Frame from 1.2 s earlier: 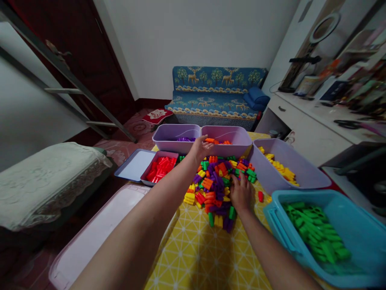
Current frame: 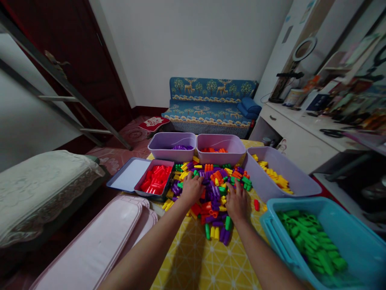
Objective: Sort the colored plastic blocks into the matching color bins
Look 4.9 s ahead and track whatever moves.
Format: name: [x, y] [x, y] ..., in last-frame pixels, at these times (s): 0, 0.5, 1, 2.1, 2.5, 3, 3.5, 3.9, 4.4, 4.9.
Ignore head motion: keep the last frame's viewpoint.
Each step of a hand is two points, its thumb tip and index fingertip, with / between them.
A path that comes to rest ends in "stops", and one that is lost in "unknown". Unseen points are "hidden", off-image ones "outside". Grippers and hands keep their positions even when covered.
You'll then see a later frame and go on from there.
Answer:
purple plastic block: hidden hidden hidden [192, 178] [183, 153] hidden hidden hidden hidden hidden
left hand: [204, 186]/[204, 179] [197, 190]/[206, 182] [223, 216]/[224, 195] [196, 181]/[196, 177] [189, 156]/[186, 153] [180, 149]/[181, 148] [191, 175]/[187, 165] [199, 179]/[196, 172] [190, 190]/[185, 180] [208, 189]/[205, 178]

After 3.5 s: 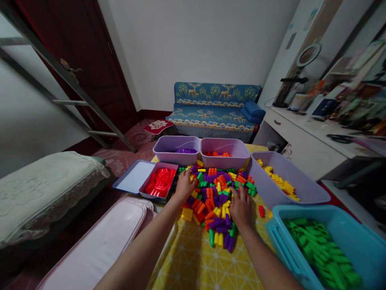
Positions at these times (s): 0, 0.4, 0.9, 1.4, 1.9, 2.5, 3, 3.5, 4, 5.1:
left hand: [194, 179]/[191, 169] [202, 183]/[199, 175] [193, 194]/[189, 183] [212, 193]/[209, 182] [191, 205]/[187, 194] [192, 201]/[192, 192] [208, 221]/[199, 201] [208, 185]/[206, 175] [197, 190]/[196, 182] [195, 191]/[187, 181]

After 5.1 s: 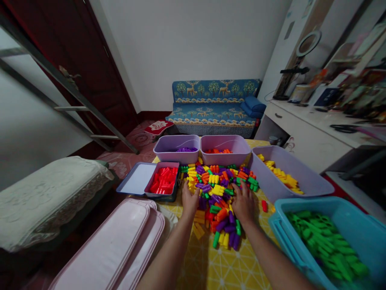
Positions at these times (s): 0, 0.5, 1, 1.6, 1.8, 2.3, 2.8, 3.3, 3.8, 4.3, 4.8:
yellow plastic block: [218, 190] [218, 190] [218, 190] [218, 190] [218, 190] [220, 192] [261, 160] hidden hidden hidden hidden
left hand: [197, 189]/[189, 180] [208, 188]/[209, 177] [203, 189]/[206, 181] [205, 186]/[204, 178] stops
right hand: [237, 196]/[234, 185] [237, 197]/[234, 185] [237, 196]/[235, 185] [237, 195]/[235, 186] [238, 188]/[235, 184] [222, 196]/[222, 188] [257, 160]/[257, 165] [266, 164]/[264, 165] [226, 178]/[227, 169] [225, 186]/[223, 181] [226, 187]/[224, 174]

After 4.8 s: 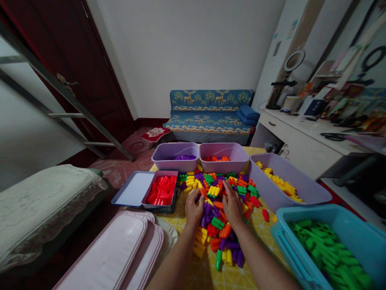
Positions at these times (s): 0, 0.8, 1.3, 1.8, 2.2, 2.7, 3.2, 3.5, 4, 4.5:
green plastic block: [209, 179] [209, 179] [209, 179] [208, 184] [207, 189] [291, 201] hidden hidden hidden hidden
left hand: [202, 196]/[201, 189] [198, 194]/[194, 184] [198, 195]/[196, 186] stops
right hand: [226, 195]/[223, 182] [214, 195]/[211, 191] [210, 191]/[203, 184] [204, 181]/[199, 178] [205, 187]/[203, 184] [281, 200]/[283, 201] [259, 195]/[253, 192] [242, 193]/[249, 189] [208, 189]/[210, 182] [248, 199]/[252, 196]

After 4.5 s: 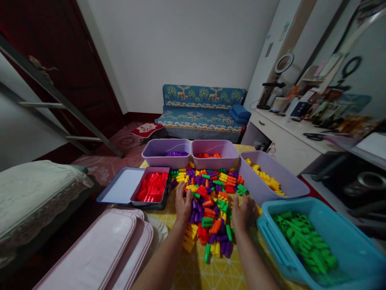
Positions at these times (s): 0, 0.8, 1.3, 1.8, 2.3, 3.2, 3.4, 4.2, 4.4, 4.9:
right hand: [237, 194]/[241, 191] [213, 181]/[212, 176] [209, 180]/[207, 179] [203, 185]/[203, 178] [206, 179]/[203, 178] [195, 204]/[191, 193] [212, 240]/[225, 216] [199, 185]/[209, 175] [197, 192]/[195, 185] [204, 187]/[202, 173]

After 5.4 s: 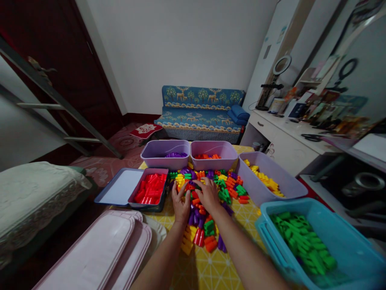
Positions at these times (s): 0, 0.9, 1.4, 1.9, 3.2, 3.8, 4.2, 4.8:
right hand: [198, 189]/[194, 181] [193, 191]/[190, 191] [206, 195]/[200, 194] [201, 191]/[199, 186] [230, 191]/[235, 187] [200, 197]/[200, 186] [222, 205]/[224, 198] [224, 193]/[222, 188]

